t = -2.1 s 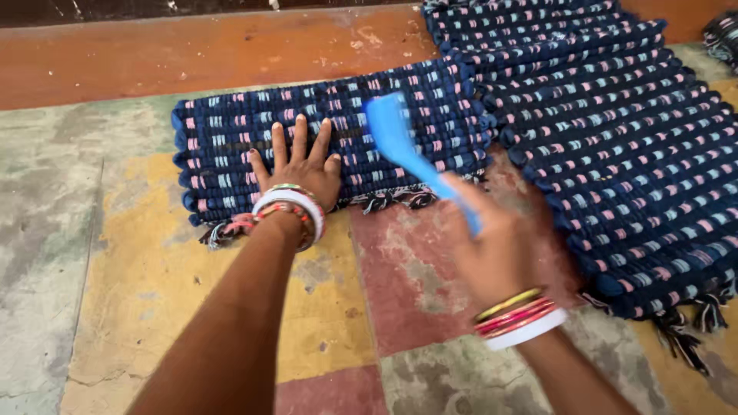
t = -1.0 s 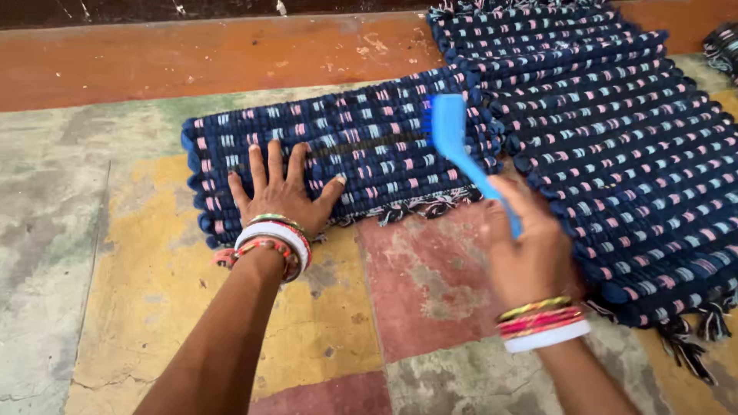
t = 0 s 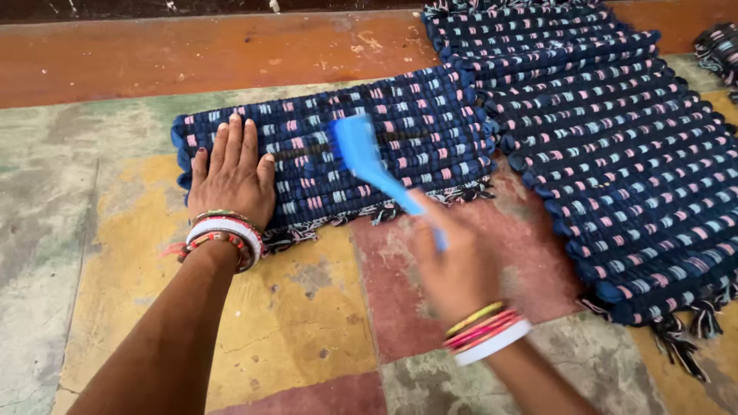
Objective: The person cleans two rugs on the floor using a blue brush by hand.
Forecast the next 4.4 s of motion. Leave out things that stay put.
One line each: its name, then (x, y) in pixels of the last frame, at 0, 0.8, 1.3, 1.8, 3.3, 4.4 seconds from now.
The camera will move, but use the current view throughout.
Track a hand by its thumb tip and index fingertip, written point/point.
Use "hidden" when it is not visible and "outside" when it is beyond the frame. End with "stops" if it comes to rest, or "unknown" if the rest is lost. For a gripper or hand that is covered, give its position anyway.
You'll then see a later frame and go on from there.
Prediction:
blue scrub brush: (378, 175) (453, 165) (426, 178) (414, 180) (457, 181) (483, 161)
navy and pale striped woven rug: (334, 152) (335, 157) (335, 158) (338, 160) (357, 232) (372, 197)
left hand: (266, 158)/(246, 121) (277, 170)/(287, 125) (272, 159)/(285, 133) (315, 160)/(307, 132) (325, 249)/(360, 224) (338, 132)/(319, 105)
right hand: (423, 229)/(418, 202) (491, 207)/(490, 179) (468, 229)/(463, 197) (456, 234)/(451, 203) (510, 224)/(502, 196) (537, 232)/(540, 195)

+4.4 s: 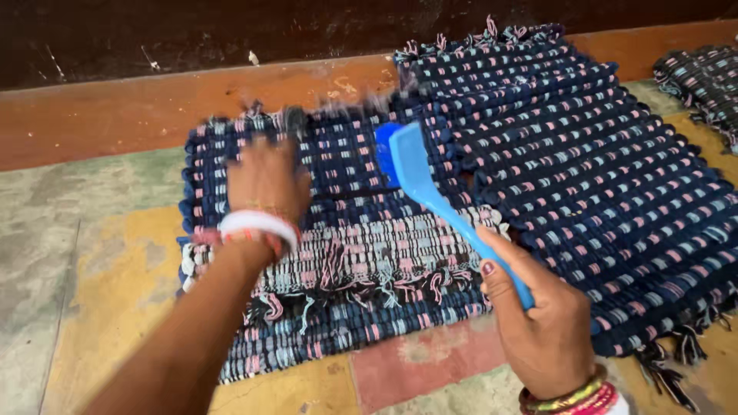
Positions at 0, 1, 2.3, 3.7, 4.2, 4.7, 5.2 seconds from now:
blue scrub brush: (435, 201) (392, 231) (328, 210) (330, 202) (296, 198) (368, 177) (410, 174)
navy and pale striped woven rug: (343, 236) (345, 267) (338, 264) (342, 259) (343, 261) (341, 257) (336, 260)
left hand: (305, 177)/(286, 152) (328, 253)/(305, 222) (275, 233)/(243, 207) (277, 223)/(251, 191) (276, 227)/(235, 198) (281, 226)/(253, 194) (303, 218)/(275, 190)
right hand: (489, 266)/(490, 230) (435, 278)/(429, 249) (373, 247)/(370, 221) (360, 237)/(355, 211) (333, 231)/(330, 204) (392, 215)/(395, 192) (433, 203)/(431, 182)

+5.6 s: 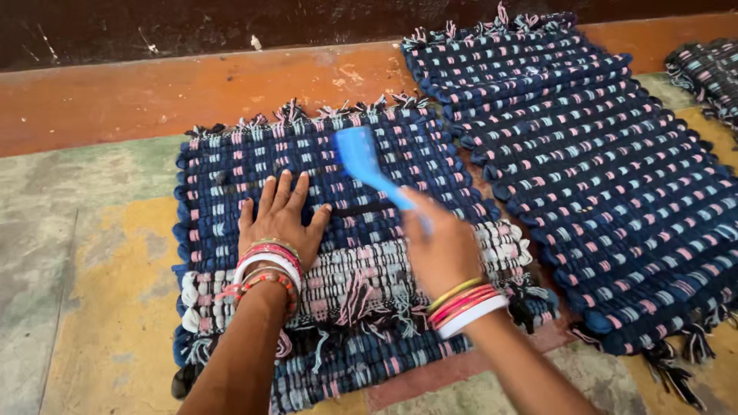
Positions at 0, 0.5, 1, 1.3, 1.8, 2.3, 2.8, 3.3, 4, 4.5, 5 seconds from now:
blue scrub brush: (378, 180) (377, 187) (438, 177) (375, 197) (381, 182) (417, 181) (398, 186) (326, 201) (330, 194) (331, 190) (406, 174)
left hand: (324, 208)/(301, 172) (325, 205)/(301, 171) (326, 205)/(299, 171) (295, 201)/(257, 178) (298, 213)/(263, 181) (298, 212)/(262, 179) (283, 210)/(255, 182) (264, 213)/(234, 196) (265, 210)/(240, 190) (265, 210)/(247, 192) (270, 208)/(246, 190)
right hand: (409, 211)/(407, 188) (412, 228)/(406, 203) (463, 213)/(465, 192) (415, 240)/(408, 215) (412, 224)/(412, 202) (442, 220)/(443, 198) (431, 221)/(427, 198) (366, 237)/(360, 211) (371, 234)/(365, 206) (375, 237)/(370, 209) (433, 214)/(435, 188)

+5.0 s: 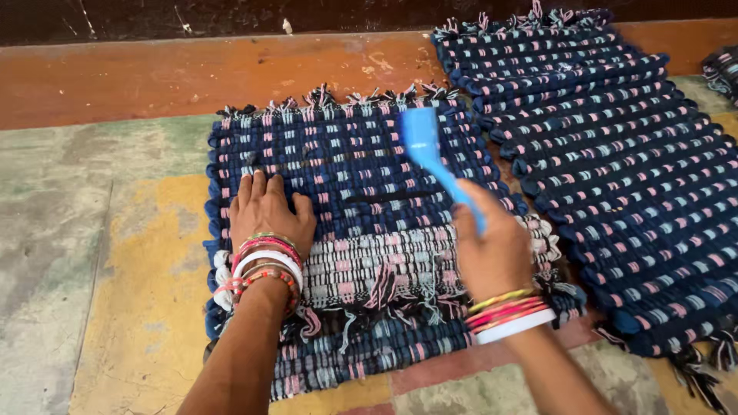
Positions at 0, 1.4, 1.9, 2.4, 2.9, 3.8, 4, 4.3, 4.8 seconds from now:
blue scrub brush: (435, 167) (380, 161) (451, 154) (392, 155) (379, 172) (450, 181) (469, 172) (386, 195) (412, 175)
left hand: (294, 194)/(271, 175) (322, 200)/(276, 161) (325, 195)/(297, 157) (329, 189)/(291, 155) (329, 191)/(291, 156) (330, 191)/(293, 158) (330, 190)/(293, 159) (331, 192)/(294, 159) (330, 192)/(327, 159)
right hand: (461, 209)/(463, 184) (409, 205)/(407, 184) (477, 183)/(476, 164) (425, 189)/(423, 168) (414, 214)/(412, 187) (478, 212)/(476, 188) (494, 208)/(495, 187) (423, 232)/(417, 205) (449, 221)/(444, 197)

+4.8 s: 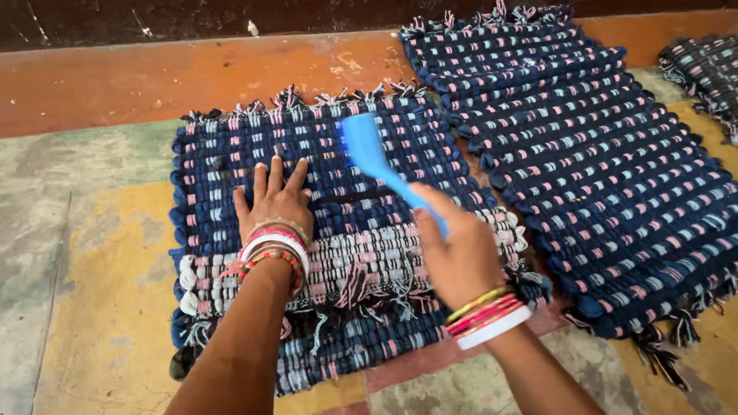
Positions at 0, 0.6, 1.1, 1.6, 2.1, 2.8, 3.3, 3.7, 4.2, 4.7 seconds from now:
blue scrub brush: (384, 172) (443, 178) (445, 166) (443, 117) (368, 180) (359, 164) (388, 154) (410, 154) (345, 156) (383, 149)
navy and pale striped woven rug: (346, 231) (351, 236) (346, 231) (338, 209) (342, 222) (343, 216) (346, 217) (345, 215) (344, 214) (336, 213)
left hand: (305, 192)/(300, 160) (367, 246)/(346, 230) (355, 271)/(346, 237) (318, 137)/(317, 139) (341, 199)/(312, 159) (333, 196)/(285, 156) (309, 189)/(264, 161) (315, 189)/(276, 155) (323, 189)/(275, 152) (310, 189)/(304, 155)
right hand: (422, 215)/(416, 193) (480, 221)/(477, 197) (483, 203)/(477, 181) (489, 176)/(482, 141) (406, 229)/(401, 200) (392, 205)/(388, 175) (416, 200)/(414, 178) (437, 193)/(434, 170) (377, 194)/(371, 166) (418, 185)/(416, 163)

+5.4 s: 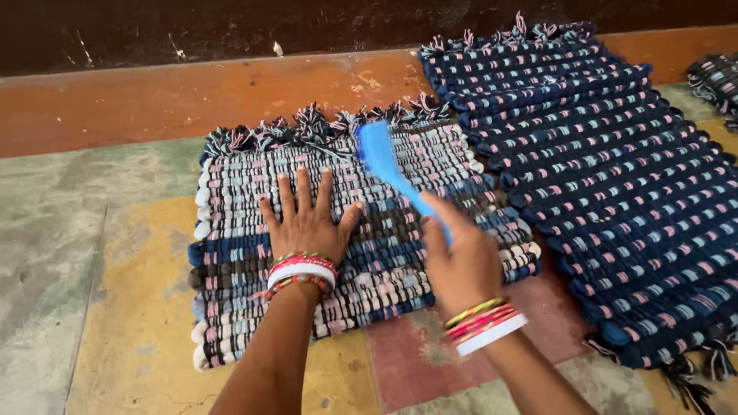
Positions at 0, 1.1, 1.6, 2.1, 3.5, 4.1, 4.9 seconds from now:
blue scrub brush: (397, 180) (463, 173) (477, 179) (424, 202) (443, 195) (415, 188) (425, 177)
left hand: (358, 204)/(324, 168) (362, 206)/(336, 171) (361, 207)/(332, 174) (360, 211)/(331, 175) (326, 205)/(292, 173) (335, 212)/(305, 177) (318, 216)/(292, 177)
right hand: (439, 224)/(438, 198) (491, 214)/(492, 190) (508, 218)/(504, 197) (462, 242)/(455, 219) (479, 233)/(476, 209) (450, 224)/(446, 204) (453, 212)/(452, 191)

